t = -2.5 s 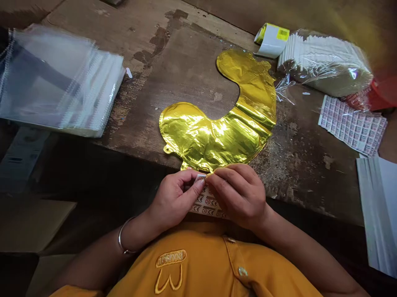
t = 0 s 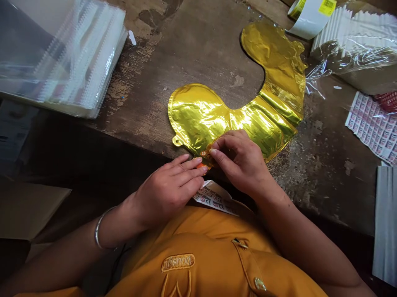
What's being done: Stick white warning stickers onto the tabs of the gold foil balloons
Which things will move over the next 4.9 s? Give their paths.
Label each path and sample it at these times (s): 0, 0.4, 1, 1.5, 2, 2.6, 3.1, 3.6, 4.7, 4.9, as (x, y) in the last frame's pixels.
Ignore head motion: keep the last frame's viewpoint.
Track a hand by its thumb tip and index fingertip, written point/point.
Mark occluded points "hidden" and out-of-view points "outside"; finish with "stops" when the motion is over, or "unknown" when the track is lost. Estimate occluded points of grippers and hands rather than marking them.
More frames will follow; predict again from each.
white warning sticker sheet: (213, 198) (213, 197) (214, 196) (211, 194) (221, 196) (214, 185) (212, 184) (213, 183) (237, 194) (242, 192)
gold foil balloon: (229, 124) (229, 124) (228, 127) (235, 127) (238, 120) (237, 121) (237, 121) (280, 45) (294, 68) (294, 68)
left hand: (198, 186)/(204, 183) (198, 186)/(204, 183) (198, 182)/(205, 181) (190, 182)/(197, 180) (209, 183)/(209, 181) (210, 180)/(206, 180) (208, 180)/(206, 179) (210, 179)/(205, 183) (213, 173)/(210, 167) (214, 175)/(210, 162)
right hand: (213, 149)/(215, 155) (212, 149)/(215, 156) (229, 136)/(228, 130) (218, 159)/(211, 158) (218, 135)/(226, 155) (219, 165)/(213, 147) (243, 132)/(239, 121) (295, 73)/(289, 76) (331, 196)/(297, 181) (294, 187)/(291, 167)

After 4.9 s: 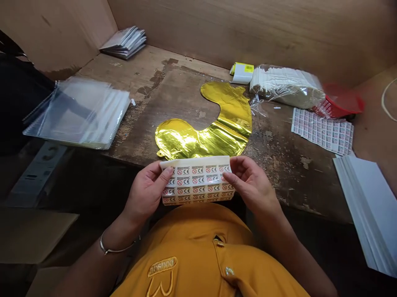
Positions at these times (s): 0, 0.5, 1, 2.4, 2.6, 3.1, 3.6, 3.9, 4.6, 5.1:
white warning sticker sheet: (197, 180) (198, 181) (201, 183) (203, 187) (206, 183) (202, 193) (193, 192) (194, 181) (189, 195) (183, 196)
left hand: (175, 169)/(178, 165) (176, 170)/(177, 166) (185, 181)/(175, 160) (184, 184)/(181, 172) (183, 185)/(182, 181) (186, 186)/(180, 187) (174, 177)/(169, 184) (170, 174)/(161, 163) (193, 184)/(192, 189) (190, 184)/(189, 189)
right hand: (224, 171)/(230, 162) (231, 169)/(231, 173) (226, 177)/(233, 176) (228, 188)/(227, 178) (229, 189)/(227, 184) (226, 181)/(227, 184) (220, 179)/(222, 188) (219, 176)/(218, 183) (203, 184)/(202, 189) (201, 184)/(198, 185)

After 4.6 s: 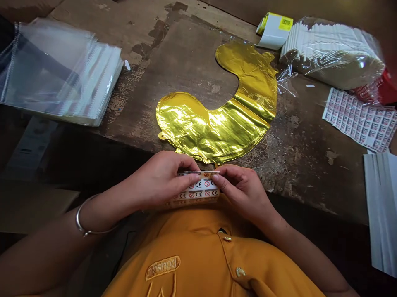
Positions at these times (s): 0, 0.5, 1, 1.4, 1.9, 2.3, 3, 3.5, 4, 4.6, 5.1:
white warning sticker sheet: (195, 189) (188, 190) (173, 206) (171, 206) (166, 212) (167, 212) (134, 158) stops
left hand: (201, 177)/(199, 182) (197, 177)/(196, 182) (197, 181)/(194, 187) (197, 179)/(191, 185) (197, 177)/(190, 183) (199, 177)/(191, 184) (175, 173)/(178, 176) (177, 173)/(180, 175) stops
right hand: (213, 177)/(211, 183) (210, 177)/(207, 178) (207, 175)/(204, 173) (209, 183)/(202, 180) (207, 174)/(199, 171) (208, 177)/(201, 174) (199, 139)/(200, 142) (193, 140)/(194, 144) stops

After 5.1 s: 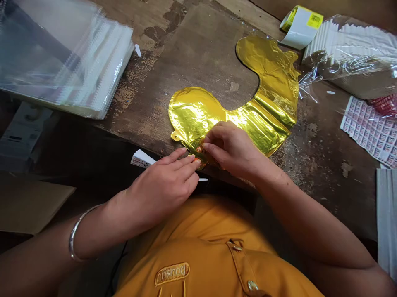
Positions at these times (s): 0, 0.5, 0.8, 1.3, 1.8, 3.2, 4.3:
white warning sticker sheet: (145, 160) (145, 159) (144, 159) (144, 159) (144, 159) (132, 163) (145, 154)
gold foil balloon: (225, 119) (225, 119) (225, 119) (225, 119) (225, 119) (230, 123) (283, 69)
left hand: (193, 179)/(194, 178) (193, 179)/(195, 178) (193, 178)/(194, 178) (194, 179)/(194, 179) (194, 179)/(194, 179) (195, 173)/(194, 175) (195, 165)/(203, 166)
right hand: (207, 145)/(207, 149) (207, 144)/(210, 150) (207, 144)/(208, 148) (206, 144)/(209, 149) (206, 145)/(206, 149) (216, 134)/(222, 150) (333, 35)/(320, 41)

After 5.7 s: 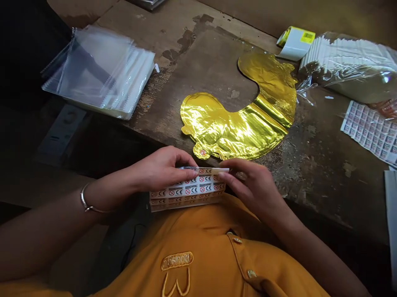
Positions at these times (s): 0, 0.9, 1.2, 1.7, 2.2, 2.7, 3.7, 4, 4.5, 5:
white warning sticker sheet: (187, 189) (182, 195) (183, 195) (183, 195) (182, 196) (180, 198) (161, 150) stops
left hand: (199, 176)/(198, 178) (199, 173)/(197, 177) (200, 173)/(197, 177) (199, 172)/(196, 176) (202, 168)/(196, 177) (202, 166)/(190, 176) (192, 164)/(196, 165) (193, 163)/(196, 165) stops
right hand: (220, 172)/(219, 168) (212, 174)/(205, 173) (209, 165)/(207, 160) (210, 172)/(205, 167) (211, 175)/(205, 172) (209, 176)/(203, 171) (215, 137)/(216, 142) (212, 140)/(214, 144) (211, 141)/(212, 145) (205, 143)/(214, 142)

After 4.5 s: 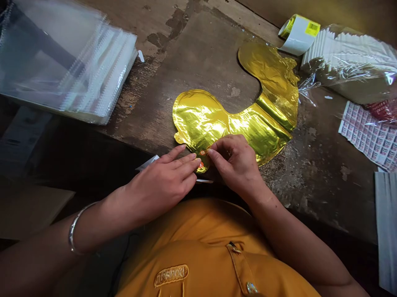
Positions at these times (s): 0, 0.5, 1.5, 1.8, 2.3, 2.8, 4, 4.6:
white warning sticker sheet: (150, 163) (150, 163) (208, 182) (206, 187) (208, 185) (208, 185) (202, 195) (198, 203)
gold foil balloon: (229, 127) (229, 127) (233, 130) (233, 127) (236, 126) (253, 101) (293, 79) (293, 79)
left hand: (191, 179)/(194, 178) (193, 178)/(195, 176) (196, 176)/(193, 177) (201, 178)/(201, 177) (200, 179)/(197, 179) (202, 176)/(198, 180) (201, 193)/(195, 184) (202, 190)/(200, 187)
right hand: (210, 150)/(211, 155) (204, 152)/(214, 151) (218, 136)/(224, 155) (223, 133)/(224, 148) (224, 153)/(214, 150) (260, 119)/(257, 116) (226, 187)/(227, 194) (217, 188)/(212, 183)

